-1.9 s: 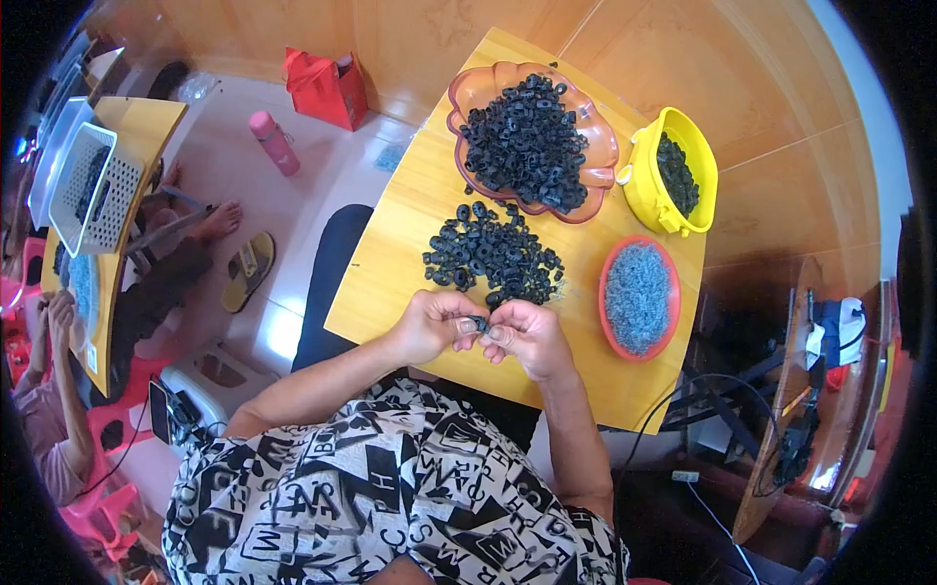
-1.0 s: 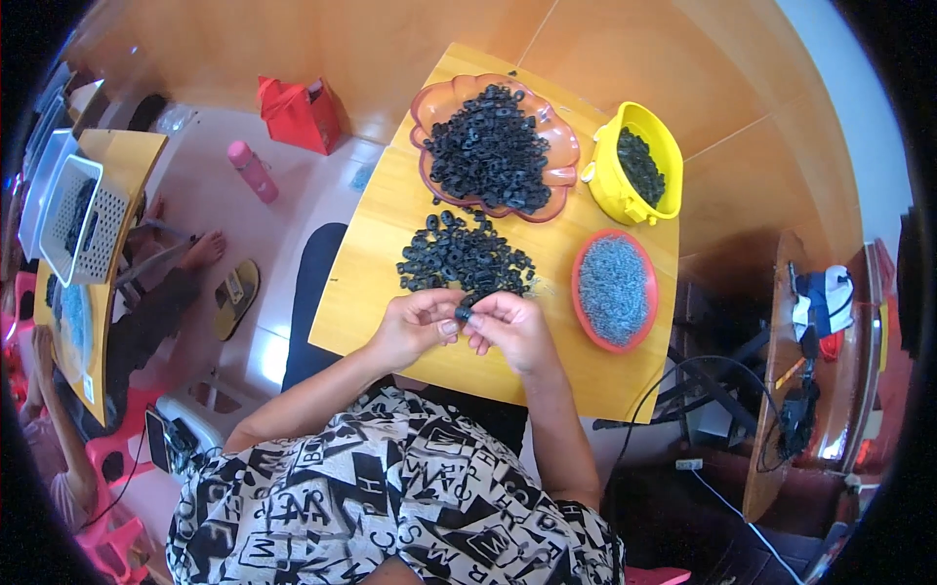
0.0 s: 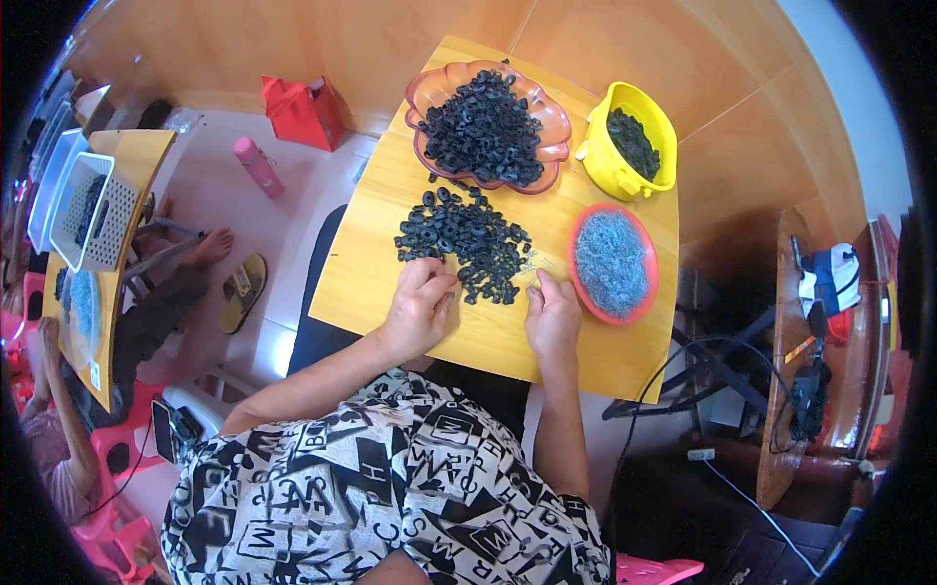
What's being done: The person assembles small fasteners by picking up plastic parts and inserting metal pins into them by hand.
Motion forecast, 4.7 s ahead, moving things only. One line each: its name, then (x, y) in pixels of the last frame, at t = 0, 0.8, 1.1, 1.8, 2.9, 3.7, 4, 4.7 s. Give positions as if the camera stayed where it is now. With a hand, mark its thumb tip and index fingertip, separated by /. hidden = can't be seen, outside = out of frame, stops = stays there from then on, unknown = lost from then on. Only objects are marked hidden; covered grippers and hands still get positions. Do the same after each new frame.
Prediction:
black plastic fastener shell: hidden hidden (447, 280) (452, 303) (435, 279) (442, 287) (446, 291) (452, 298)
small black plastic insert: hidden hidden hidden hidden (484, 292) (456, 290) hidden hidden
left hand: (448, 298)/(456, 281) (452, 294)/(460, 283) (446, 290)/(447, 274) (450, 309)/(457, 296) (425, 283)/(436, 271) (434, 288)/(443, 278) (442, 294)/(450, 285) (450, 300)/(458, 297)
right hand: (535, 294)/(542, 279) (543, 290)/(546, 290) (496, 295)/(499, 293) (473, 307)/(470, 296) (496, 299)/(496, 290) (462, 296)/(459, 284) (463, 299)/(458, 287) (464, 303)/(464, 297)

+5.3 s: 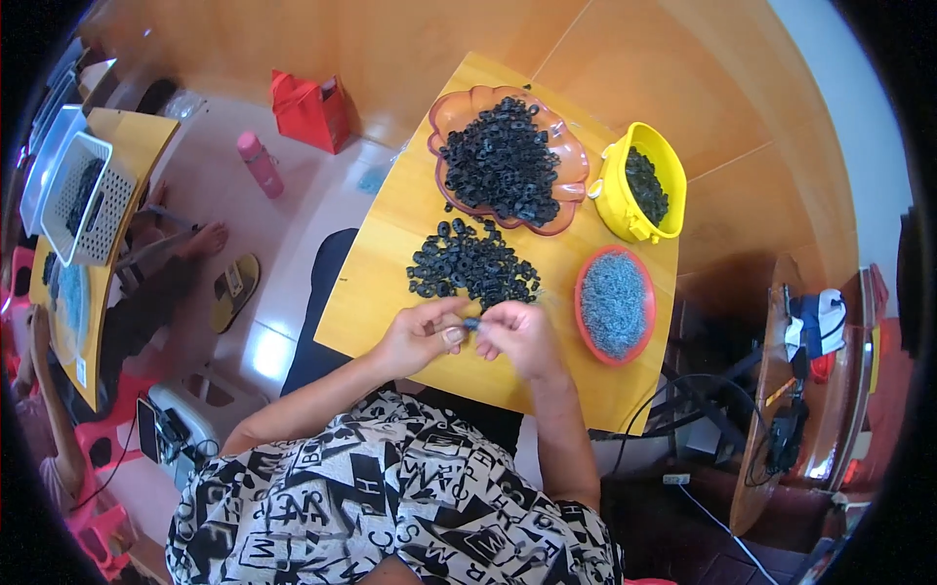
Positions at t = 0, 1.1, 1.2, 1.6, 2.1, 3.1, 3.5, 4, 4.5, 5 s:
right hand: (492, 324)/(489, 323) (538, 330)/(539, 318) (539, 326)/(541, 313) (542, 316)/(554, 295) (547, 327)/(548, 311) (478, 334)/(473, 324) (475, 338)/(477, 328) (515, 335)/(515, 327) (525, 338)/(529, 324) (518, 337)/(514, 329)

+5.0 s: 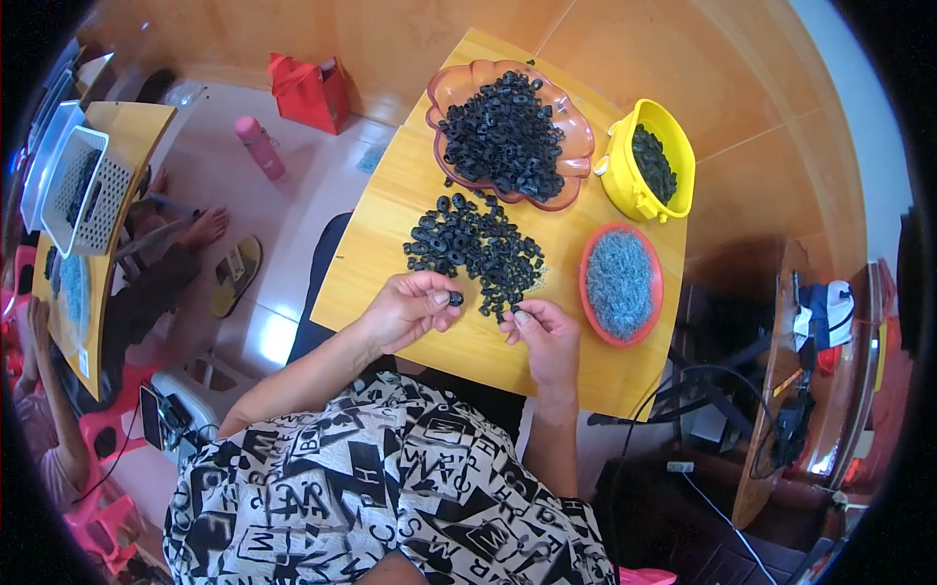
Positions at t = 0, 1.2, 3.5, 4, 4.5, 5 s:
small black plastic insert: (515, 309) (470, 306) hidden hidden hidden hidden
left hand: (444, 295)/(457, 291) (451, 308)/(461, 301) (461, 314)/(472, 307) (459, 313)/(470, 295) (453, 279)/(461, 266) (460, 270)/(467, 261)
right hand: (521, 316)/(516, 308) (477, 310)/(475, 303) (473, 312)/(471, 316) (685, 194)/(672, 192) (547, 307)/(547, 306) (504, 331)/(511, 321)

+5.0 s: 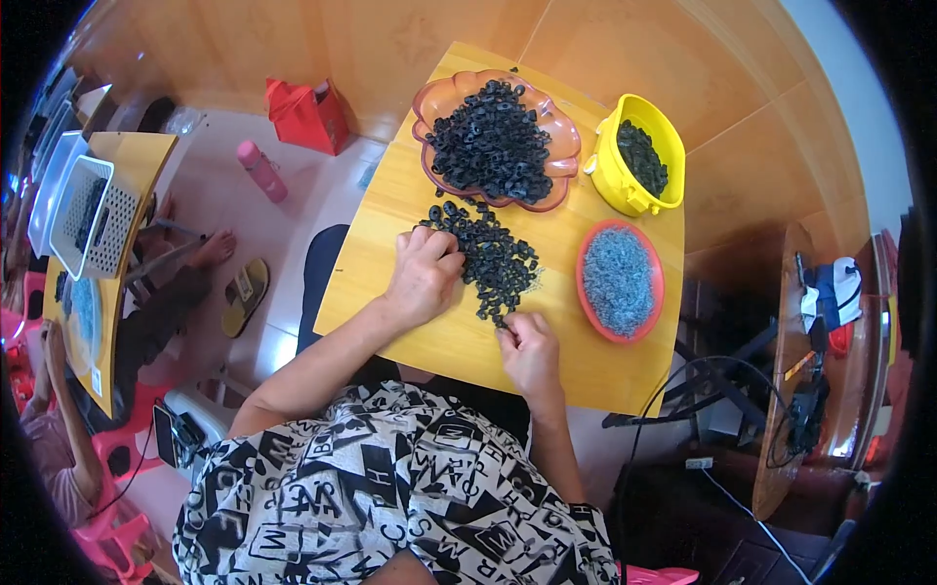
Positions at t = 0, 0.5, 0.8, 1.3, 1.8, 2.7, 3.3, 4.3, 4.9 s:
left hand: (455, 276)/(461, 266) (459, 314)/(466, 312) (454, 312)/(460, 310) (443, 300)/(458, 298) (449, 305)/(465, 295) (445, 309)/(448, 303) (441, 309)/(452, 300) (444, 306)/(455, 298) (449, 313)/(458, 305)
right hand: (503, 334)/(509, 323) (544, 299)/(549, 285) (543, 297)/(546, 287) (476, 313)/(475, 305) (483, 317)/(484, 311) (469, 323)/(469, 321) (536, 304)/(534, 305) (486, 326)/(489, 321) (472, 314)/(470, 307)

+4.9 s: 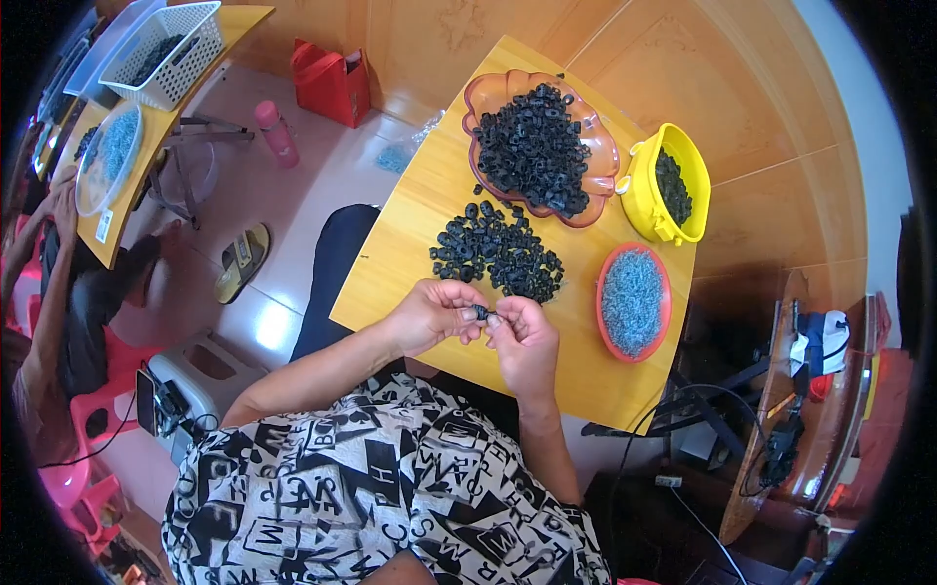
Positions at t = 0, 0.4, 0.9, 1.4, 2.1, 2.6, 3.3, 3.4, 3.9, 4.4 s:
left hand: (475, 315)/(485, 308) (481, 320)/(490, 317) (482, 323)/(489, 322) (478, 318)/(489, 314) (481, 318)/(493, 298) (474, 326)/(479, 316) (507, 287)/(514, 276) (507, 283)/(513, 276) (484, 308)/(494, 310) (485, 326)/(497, 313)
right hand: (498, 319)/(498, 311) (492, 321)/(494, 322) (496, 325)/(498, 318) (492, 319)/(493, 311) (667, 235)/(663, 231) (574, 310)/(577, 303) (549, 308)/(557, 308) (552, 308)/(560, 309) (516, 328)/(516, 321) (506, 330)/(509, 328)

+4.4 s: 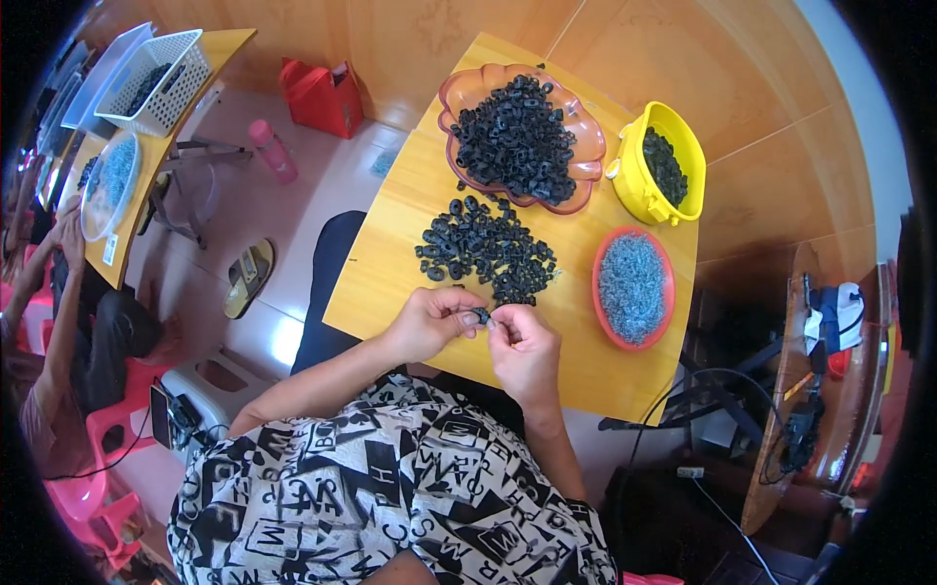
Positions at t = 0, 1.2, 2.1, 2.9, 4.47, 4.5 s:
black plastic fastener shell: (482, 314) (468, 302) (475, 302) (477, 307) hidden hidden
left hand: (475, 320)/(488, 307) (460, 301)/(468, 293) (465, 300)/(474, 295) (473, 309)/(477, 306) (475, 305)/(486, 294) (475, 305)/(486, 294)
right hand: (496, 323)/(498, 320) (526, 319)/(536, 312) (490, 307)/(491, 297) (491, 307)/(489, 308) (576, 283)/(577, 268) (570, 287)/(573, 270)

